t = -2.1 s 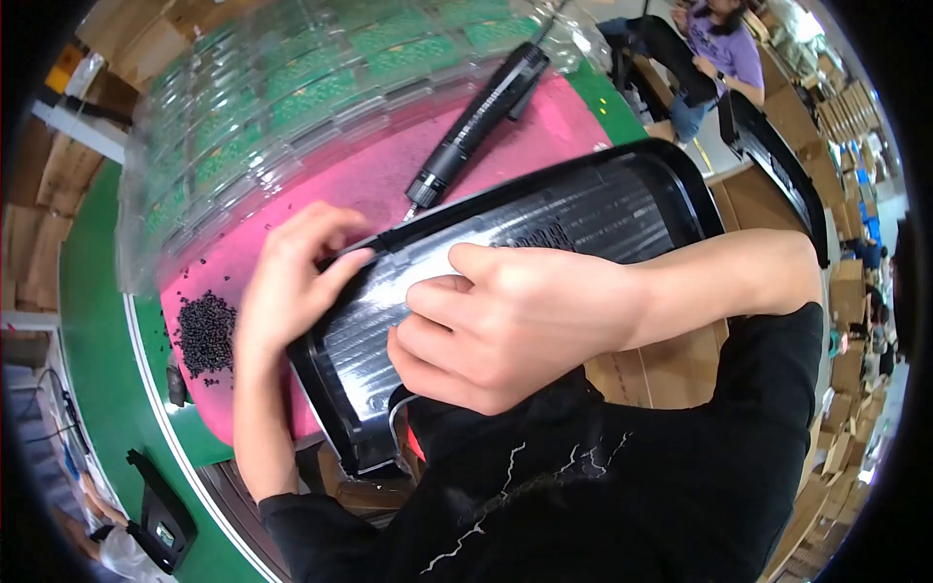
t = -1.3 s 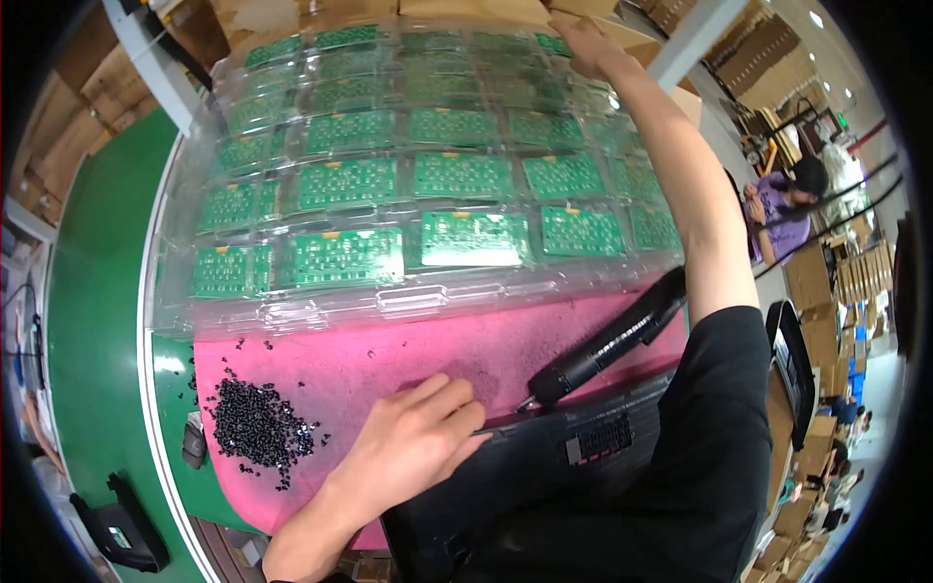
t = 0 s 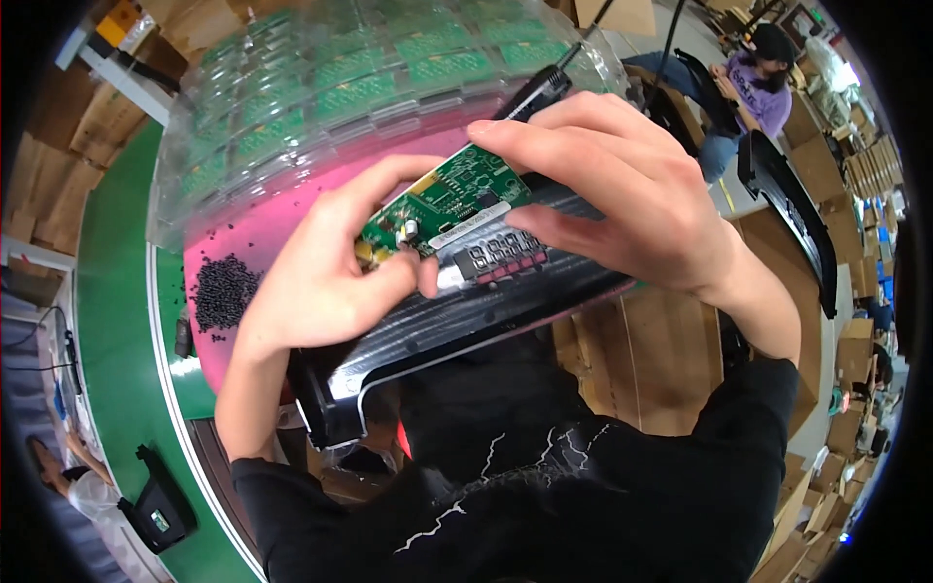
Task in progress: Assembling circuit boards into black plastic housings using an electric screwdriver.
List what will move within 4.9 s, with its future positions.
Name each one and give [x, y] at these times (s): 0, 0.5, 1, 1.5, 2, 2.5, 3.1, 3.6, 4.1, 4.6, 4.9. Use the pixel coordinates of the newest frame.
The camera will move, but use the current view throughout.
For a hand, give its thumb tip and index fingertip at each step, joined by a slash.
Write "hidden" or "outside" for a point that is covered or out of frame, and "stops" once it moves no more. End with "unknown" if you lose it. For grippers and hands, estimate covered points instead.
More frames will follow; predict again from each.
green circuit board: [442, 207] [506, 257] [503, 256] stops
black electric screwdriver: [528, 99] [528, 99] [528, 99] [528, 99] [528, 99] [449, 103] [563, 136] [669, 202] [638, 205] [650, 155] [634, 147]
bunch of small black screws: hidden hidden hidden hidden hidden [271, 256] [401, 225] [470, 215] [450, 205] hidden hidden
left hand: [406, 262]/[453, 175] [456, 299]/[457, 241] [458, 300]/[453, 246] [462, 299]/[456, 239] [244, 253]/[250, 228] [272, 270]/[268, 247] [401, 235]/[398, 214] [450, 246]/[454, 229] [456, 228]/[454, 200] [455, 273]/[456, 259] [449, 288]/[447, 272]
right hand: [533, 206]/[490, 137] [563, 273]/[553, 215] [554, 269]/[544, 215] [555, 267]/[539, 210] [595, 99]/[582, 56] [440, 54]/[421, 60] [707, 53]/[563, 7] [838, 221]/[769, 135] [814, 256]/[733, 135] [696, 128]/[606, 114] [655, 119]/[583, 116]

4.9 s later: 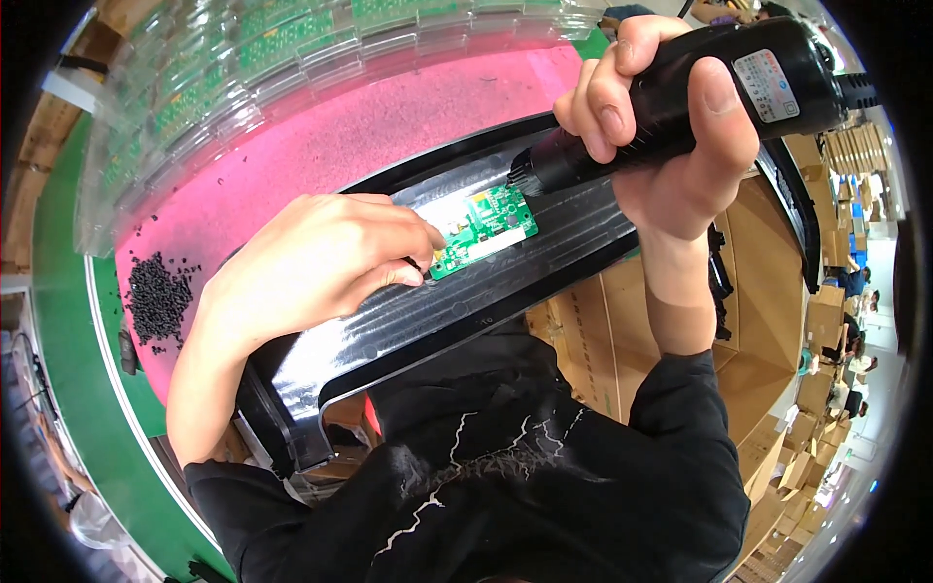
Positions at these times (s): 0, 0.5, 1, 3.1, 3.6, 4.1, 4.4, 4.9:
black electric screwdriver: [678, 109] [648, 92] [670, 238] [650, 244] [639, 249] [585, 248] [598, 267] [640, 253]
left hand: [414, 279]/[411, 258] [401, 275]/[399, 260] [420, 252]/[420, 230] [424, 243]/[413, 217] [415, 191]/[398, 187] [403, 169]/[388, 157] [411, 225]/[410, 202] [418, 252]/[423, 216]
right hand: [739, 85]/[623, 57] [649, 33]/[554, 51] [868, 370]/[833, 194] [842, 423]/[840, 242] [782, 437]/[648, 208] [670, 518]/[426, 287] [694, 515]/[521, 253] [821, 449]/[831, 237]

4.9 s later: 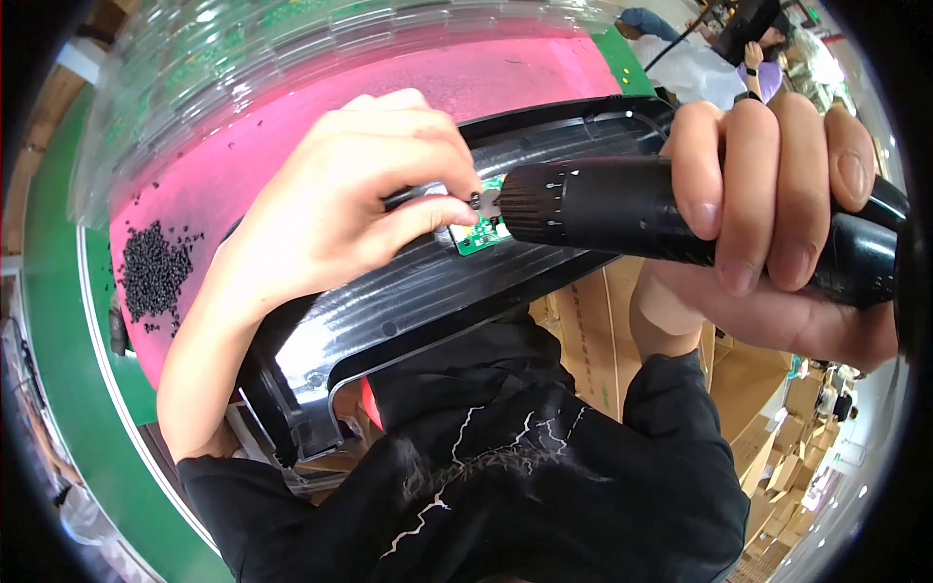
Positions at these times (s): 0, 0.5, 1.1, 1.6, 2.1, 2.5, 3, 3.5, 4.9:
black plastic housing: [452, 259] [452, 259] [452, 259] [452, 259] [490, 200] hidden [88, 482] [123, 519] [123, 519]
black plastic housing: hidden hidden hidden [781, 182] [781, 182] [775, 185] [762, 180] [512, 229] [455, 269]
green circuit board: [493, 219] [493, 219] [493, 219] [493, 219] [453, 216] hidden [72, 487] [129, 537] [129, 537]
black electric screwdriver: [692, 216] [737, 164] [718, 133] [599, 40] [570, 60] stops
left hand: [450, 221]/[460, 182] [418, 218]/[450, 146] [423, 215]/[458, 145] [390, 219]/[423, 111] [231, 269]/[225, 252] [125, 492]/[100, 471] [93, 492]/[94, 471] [280, 223]/[247, 127] [321, 199]/[296, 188]
right hand: [855, 390]/[854, 195] [856, 257]/[735, 121] [829, 166]/[665, 79] [677, 12]/[652, 18] [754, 62]/[772, 59] [762, 200]/[774, 185] [763, 178]/[771, 158] [581, 304]/[519, 303] unknown

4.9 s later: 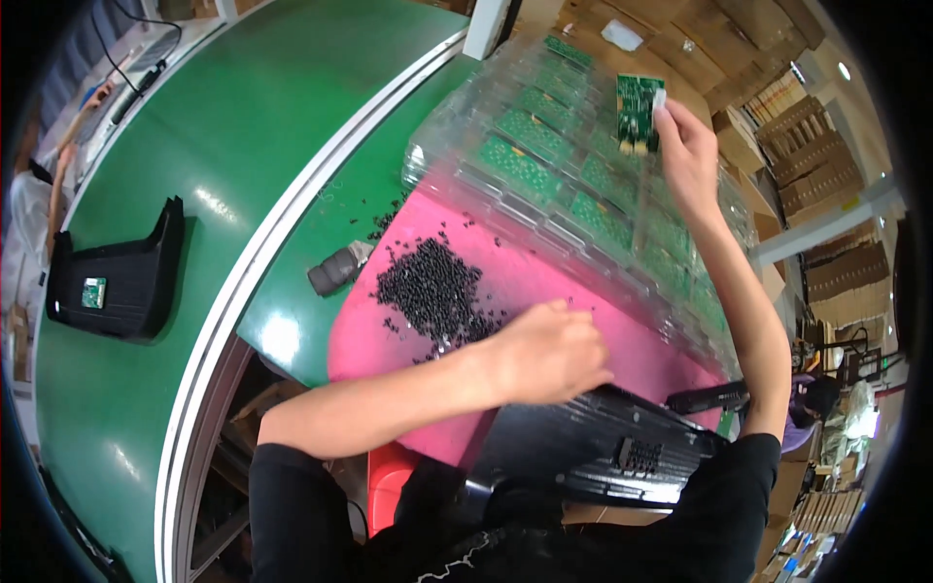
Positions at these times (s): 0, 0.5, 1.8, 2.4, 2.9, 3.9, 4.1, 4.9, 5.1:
black plastic housing: [598, 452] [576, 433] stops
green circuit board: [639, 114] [748, 430] [626, 446] [625, 445] stops
black electric screwdriver: [714, 396] [714, 396] [714, 396] [714, 396] [714, 396] [752, 451] [755, 481] [742, 490] [741, 491]
bunch of small black screws: hidden hidden hidden hidden hidden [663, 424] [688, 450] stops
left hand: [597, 378]/[586, 356] [682, 456]/[711, 414] [577, 453]/[614, 418] [585, 452]/[618, 415] [455, 291]/[482, 265] [626, 389]/[639, 384] [666, 431]/[680, 423] [655, 432]/[678, 420] [655, 430]/[677, 419]
right hand: [663, 110]/[652, 101] [755, 418]/[738, 384] [630, 470]/[655, 437] [634, 470]/[658, 436] [724, 432]/[749, 406] [806, 455]/[795, 418] [802, 498]/[801, 456] [771, 552]/[787, 509] [757, 560]/[784, 513]

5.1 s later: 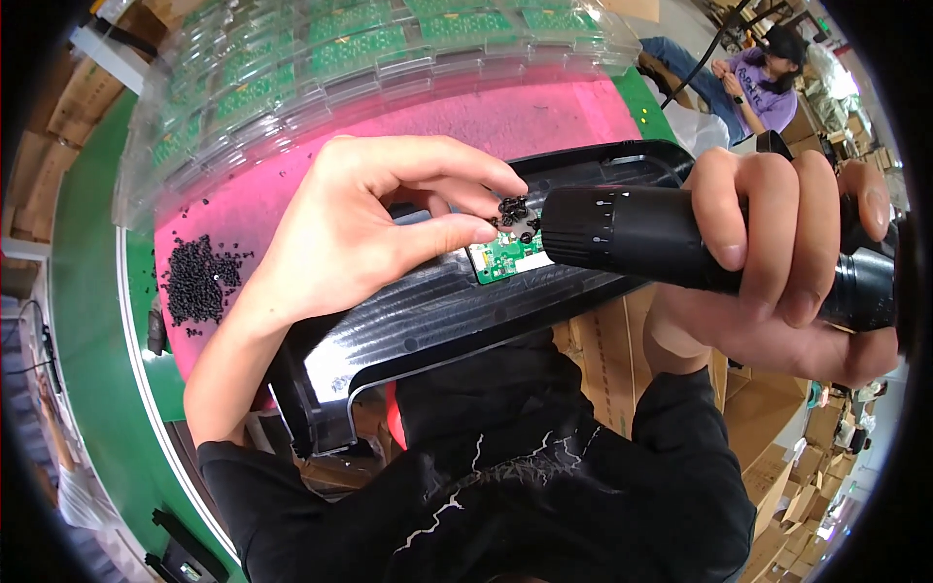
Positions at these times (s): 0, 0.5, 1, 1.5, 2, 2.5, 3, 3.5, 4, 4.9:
black electric screwdriver: [714, 245] [717, 177] [693, 142] [681, 144] [681, 213] [672, 193] [629, 142] [616, 134] [653, 239] [645, 210]
bunch of small black screws: [515, 214] [577, 199] [574, 190] [549, 196] [508, 220] [499, 224] [460, 223] [476, 226] [489, 228] [492, 238]
left hand: [482, 227]/[508, 182] [454, 247]/[489, 221] [432, 269]/[476, 246] [421, 257]/[470, 242] [490, 237]/[507, 191] [437, 170]/[450, 159] [454, 158]/[422, 166] [453, 207]/[447, 190] [473, 245]/[474, 213] [475, 196]/[445, 191]
right hand: [867, 362]/[871, 228] [842, 251]/[740, 120] [724, 114]/[638, 95] [779, 148]/[664, 92] [872, 294]/[827, 174] [851, 293]/[737, 130] [740, 147]/[559, 94] [722, 127]/[536, 93] [840, 386]/[804, 197] [649, 319]/[506, 200]

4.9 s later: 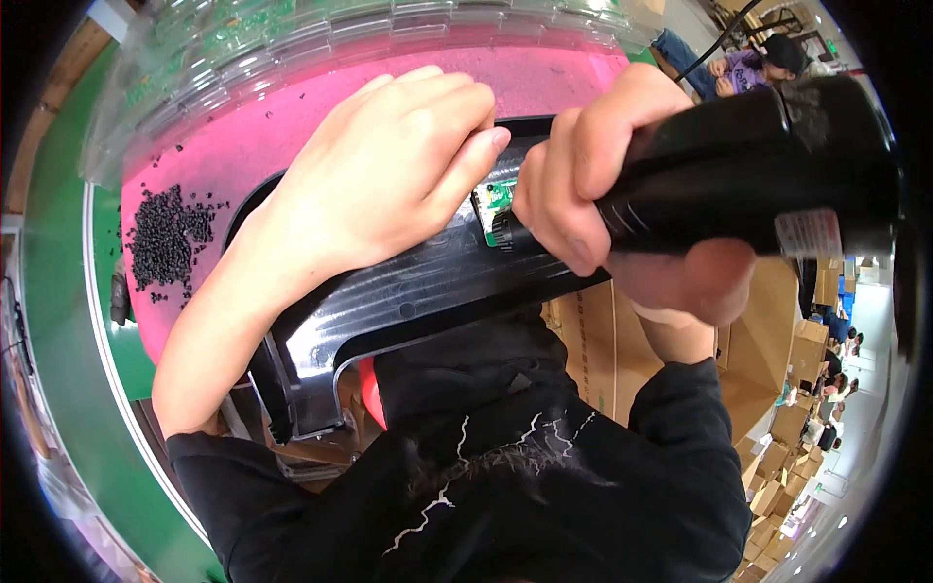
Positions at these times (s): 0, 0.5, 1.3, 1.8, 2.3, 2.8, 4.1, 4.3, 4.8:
black plastic housing: [466, 255] [466, 255] [466, 255] [466, 255] [461, 237] [487, 224] [75, 445] [76, 433] [78, 488]
black plastic housing: [816, 232] [816, 232] [816, 232] [816, 232] [816, 232] [816, 232] [816, 232] [816, 232] [785, 226]
green circuit board: [518, 208] [518, 208] [518, 208] [518, 208] [538, 219] [523, 225] [67, 465] [78, 455] [80, 501]
black electric screwdriver: [700, 182] [722, 222] [749, 174] [735, 142] [611, 71] stops
bunch of small black screws: [523, 192] [526, 197] hidden hidden [509, 124] stops
left hand: [499, 147]/[463, 139] [487, 214]/[479, 190] [472, 194]/[490, 162] [470, 186]/[484, 159] [374, 161]/[382, 110] [329, 215]/[312, 205] [114, 486]/[105, 464] [95, 457]/[90, 446] [71, 234]/[55, 204]
right hand: [781, 289]/[571, 143] [870, 379]/[823, 194] [845, 210]/[731, 120] [824, 158]/[707, 97] [801, 126]/[783, 56] [833, 308]/[879, 318] [764, 49]/[811, 27] [806, 140]/[831, 133] [768, 237]/[780, 224]

